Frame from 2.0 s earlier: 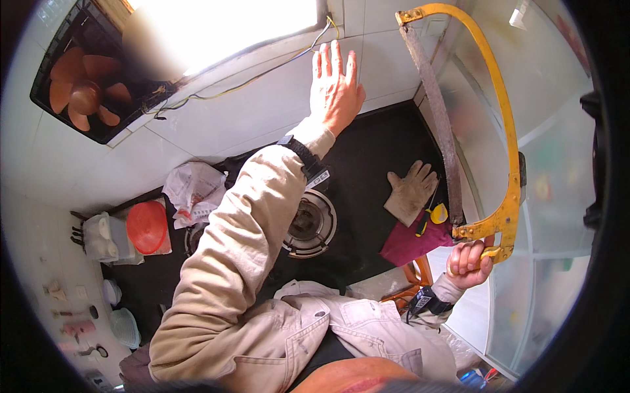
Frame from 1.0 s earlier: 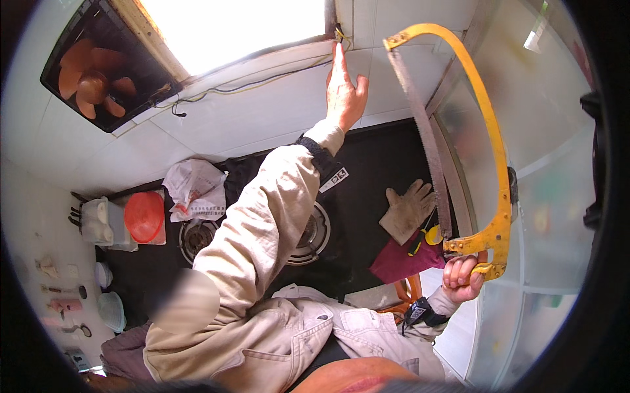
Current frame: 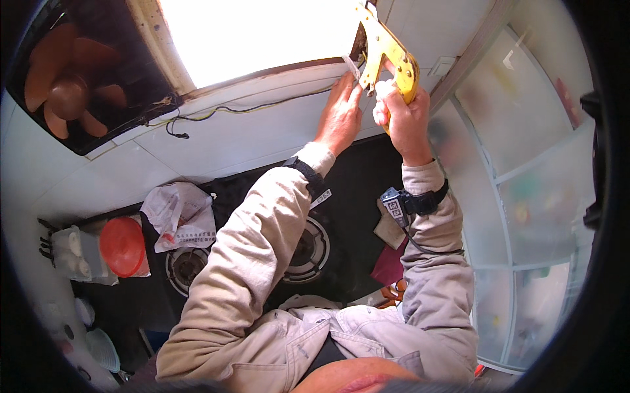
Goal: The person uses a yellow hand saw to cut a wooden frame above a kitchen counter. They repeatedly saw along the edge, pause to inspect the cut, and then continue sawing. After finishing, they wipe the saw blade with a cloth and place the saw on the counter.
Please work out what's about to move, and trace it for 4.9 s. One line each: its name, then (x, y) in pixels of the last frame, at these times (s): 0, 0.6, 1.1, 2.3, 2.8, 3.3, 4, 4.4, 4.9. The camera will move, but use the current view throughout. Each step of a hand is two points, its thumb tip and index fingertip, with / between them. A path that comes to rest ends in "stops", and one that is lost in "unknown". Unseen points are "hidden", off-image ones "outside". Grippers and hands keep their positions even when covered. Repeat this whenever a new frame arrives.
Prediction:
yellow hand saw: (386, 45) (388, 44) (386, 45) (395, 54) (396, 52) (383, 50) stops
left hand: (356, 108)/(362, 80) (350, 115)/(358, 102) (346, 117)/(352, 107) (344, 118)/(350, 113) (347, 120)/(350, 114) (337, 101)/(340, 90) (337, 97)/(343, 95) (339, 95)/(344, 91) (337, 98)/(335, 92)
right hand: (381, 84)/(373, 75) (378, 72)/(375, 79) (376, 76)/(372, 81) (387, 85)/(380, 92) (389, 90)/(383, 96) (376, 81)/(371, 86) (380, 86)/(374, 92) stops

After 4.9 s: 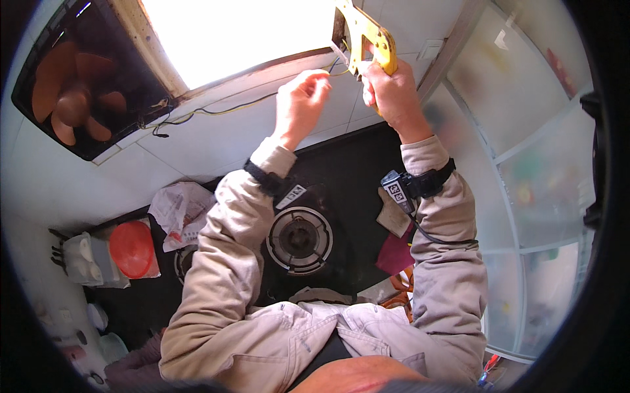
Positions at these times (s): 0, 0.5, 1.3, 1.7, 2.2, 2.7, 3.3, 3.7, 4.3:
yellow hand saw: (366, 29) (370, 27) (376, 21) (365, 35) (363, 41) (371, 32) (376, 26) (382, 23) (382, 20)
left hand: (328, 80)/(326, 74) (366, 38)/(366, 36) (369, 34)/(373, 29) (304, 21)/(306, 8) (329, 23)/(325, 11) (357, 53)/(354, 38) (368, 48)/(365, 34) (372, 46)/(371, 33) (381, 41)/(369, 30)
right hand: (364, 63)/(359, 69) (368, 65)/(366, 76) (374, 62)/(375, 70) (351, 66)/(347, 59) (354, 67)/(348, 59) (364, 67)/(360, 70) (372, 68)/(375, 79) (383, 63)/(380, 41) (383, 62)/(385, 71)

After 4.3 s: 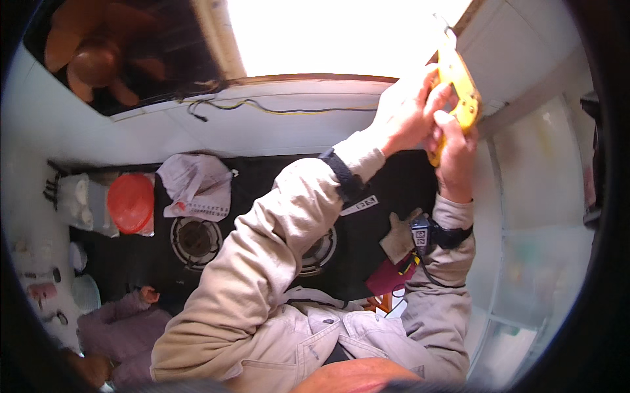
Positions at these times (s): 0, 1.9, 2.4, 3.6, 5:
yellow hand saw: (454, 71) (455, 73) (458, 72) (447, 74) (439, 63)
left hand: (445, 91)/(434, 72) (452, 89)/(443, 75) (455, 94)/(448, 74) (438, 83)/(433, 71) (437, 86)/(431, 74)
right hand: (440, 113)/(438, 122) (441, 117)/(438, 93) (446, 120)/(442, 91) (435, 112)/(429, 104) (424, 119)/(425, 116)

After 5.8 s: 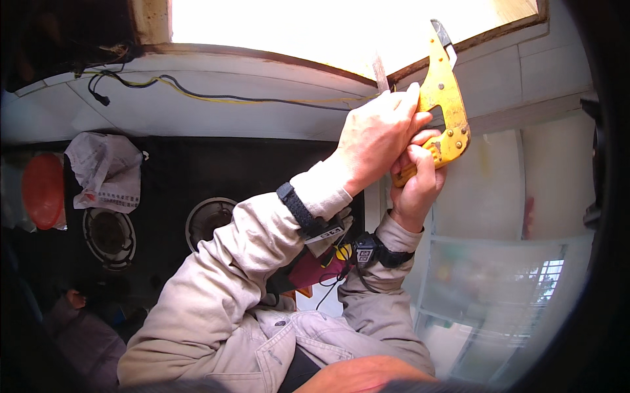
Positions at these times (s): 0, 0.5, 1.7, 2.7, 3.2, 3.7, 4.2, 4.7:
yellow hand saw: (442, 88) (439, 89) (437, 92) (436, 87) (434, 92) (429, 77) (430, 89) (435, 84)
left hand: (425, 118)/(415, 92) (418, 122)/(410, 96) (422, 119)/(409, 98) (418, 118)/(409, 95) (418, 116)/(408, 93) (415, 110)/(406, 73) (413, 116)/(404, 88) (444, 128)/(418, 71)
right hand: (413, 145)/(415, 140) (405, 148)/(407, 144) (406, 144)/(405, 142) (404, 140)/(406, 138) (402, 137)/(403, 135) (400, 135)/(403, 135) (399, 141)/(403, 139) (409, 130)/(403, 123)

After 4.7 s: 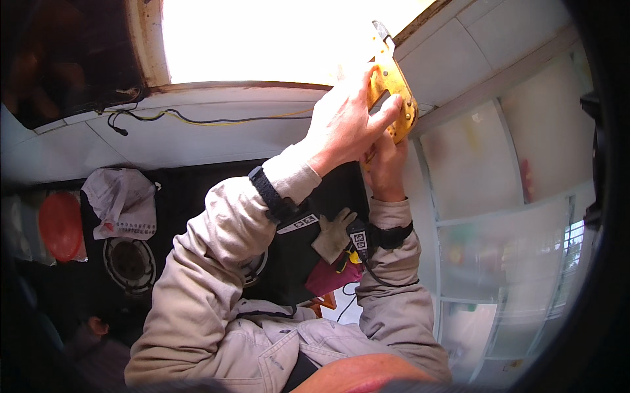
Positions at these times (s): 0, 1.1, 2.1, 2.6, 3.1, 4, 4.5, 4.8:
left hand: (402, 107)/(372, 66) (412, 132)/(374, 66) (413, 125)/(374, 65) (412, 135)/(377, 81) (411, 133)/(375, 90) (409, 130)/(373, 67) (411, 134)/(373, 70) (410, 129)/(371, 64)
right hand: (375, 118)/(370, 115) (388, 118)/(379, 113) (383, 112)/(376, 108) (372, 117)/(369, 119) (369, 118)/(365, 121) (403, 121)/(385, 111) (410, 128)/(387, 113) (407, 123)/(384, 109)

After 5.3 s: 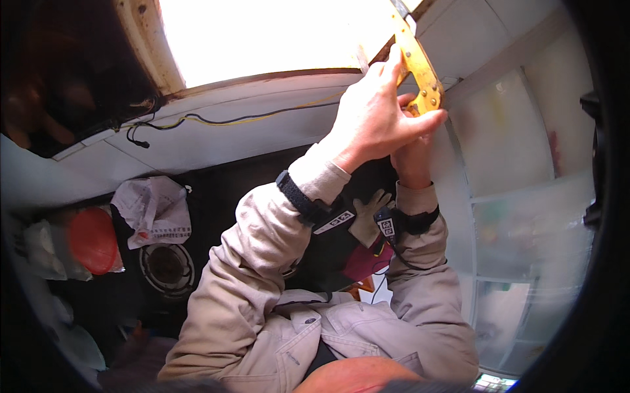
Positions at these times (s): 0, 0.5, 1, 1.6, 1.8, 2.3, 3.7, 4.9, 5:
yellow hand saw: (413, 57) (410, 60) (412, 52) (403, 56) (398, 71) (390, 62) (391, 71) (410, 50) (410, 49)
left hand: (436, 120)/(398, 49) (431, 118)/(389, 50) (440, 106)/(399, 57) (429, 102)/(385, 46) (421, 94)/(386, 52) (408, 83)/(366, 58) (411, 106)/(390, 69) (438, 115)/(401, 67) (437, 115)/(401, 66)
right hand: (395, 109)/(397, 101) (383, 107)/(385, 107) (396, 95)/(392, 98) (380, 100)/(379, 92) (375, 103)/(398, 82) (371, 133)/(403, 97) (375, 107)/(387, 91) (391, 109)/(392, 108) (390, 107)/(392, 107)

